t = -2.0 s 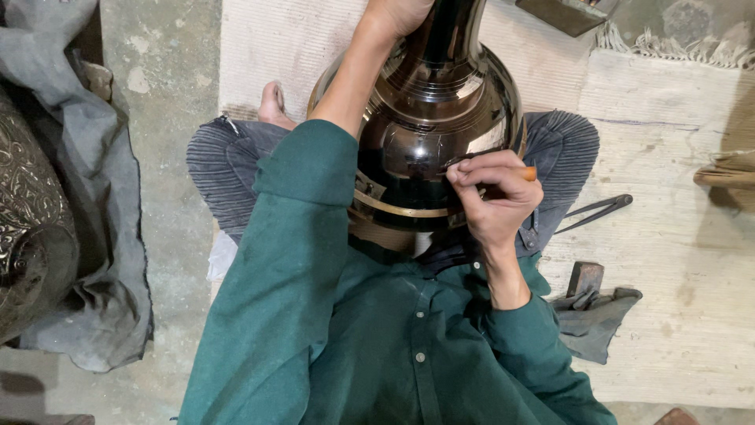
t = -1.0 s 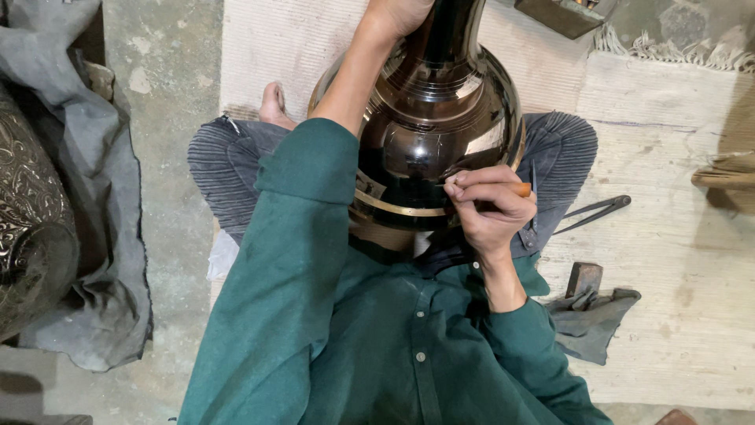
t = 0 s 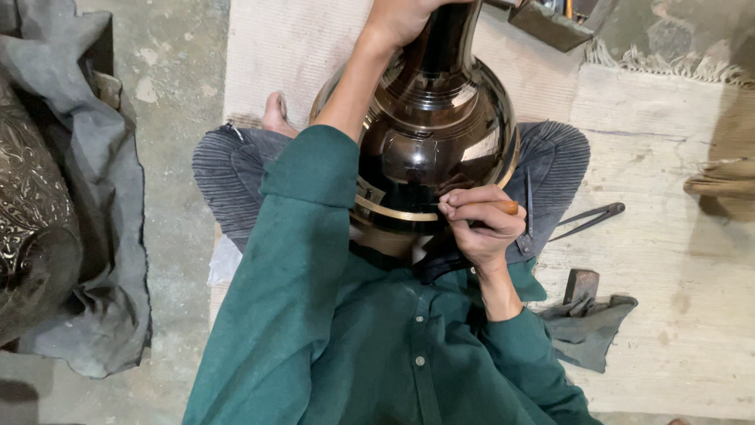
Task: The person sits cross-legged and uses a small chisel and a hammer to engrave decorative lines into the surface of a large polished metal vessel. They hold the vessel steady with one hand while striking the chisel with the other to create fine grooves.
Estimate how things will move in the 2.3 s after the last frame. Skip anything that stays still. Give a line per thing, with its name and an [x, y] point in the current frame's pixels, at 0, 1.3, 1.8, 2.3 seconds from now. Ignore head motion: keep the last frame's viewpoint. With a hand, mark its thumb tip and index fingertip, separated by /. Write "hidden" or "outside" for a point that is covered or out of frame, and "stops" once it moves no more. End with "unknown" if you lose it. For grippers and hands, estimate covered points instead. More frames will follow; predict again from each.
large polished dark metal vase: [418, 130] [421, 111] stops
orange-handled engraving tool: [479, 207] [497, 142] stops
right hand: [443, 201]/[451, 213] [454, 140]/[466, 145] stops

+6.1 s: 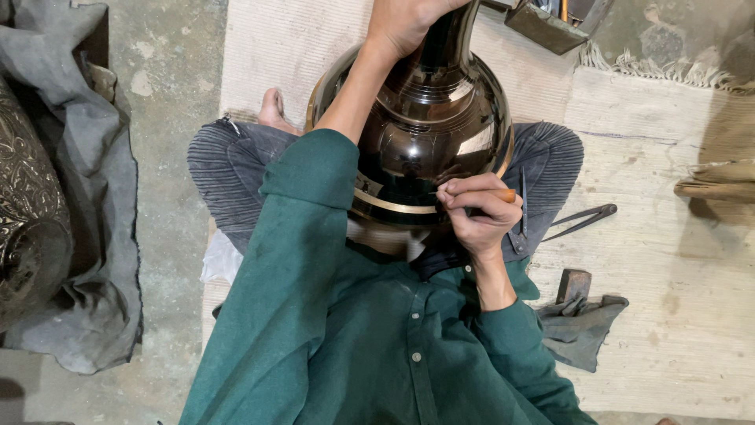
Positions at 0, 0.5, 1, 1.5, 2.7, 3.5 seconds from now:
orange-handled engraving tool: [477, 195] [476, 197] [515, 197] hidden [490, 125] [489, 119]
right hand: [440, 189]/[448, 201] [440, 191]/[447, 204] [470, 228]/[486, 185] [464, 219]/[454, 194] [456, 128]/[468, 107] [455, 121]/[464, 117]

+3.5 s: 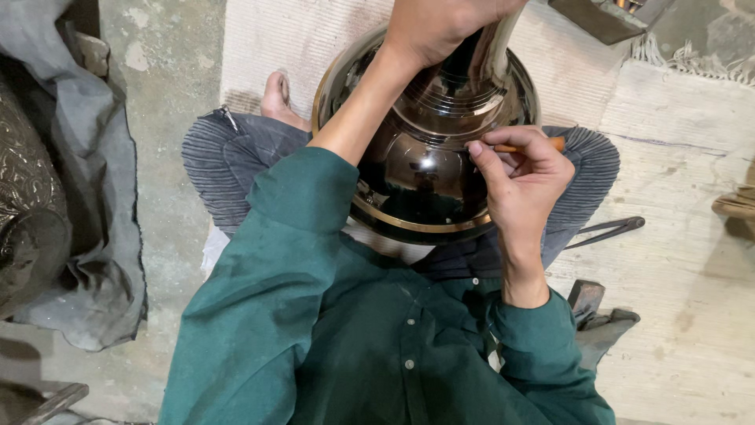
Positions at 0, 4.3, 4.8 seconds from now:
orange-handled engraving tool: [514, 146] [537, 188] [549, 195]
right hand: [475, 143]/[486, 141] [507, 177]/[518, 189] [521, 188]/[541, 195]

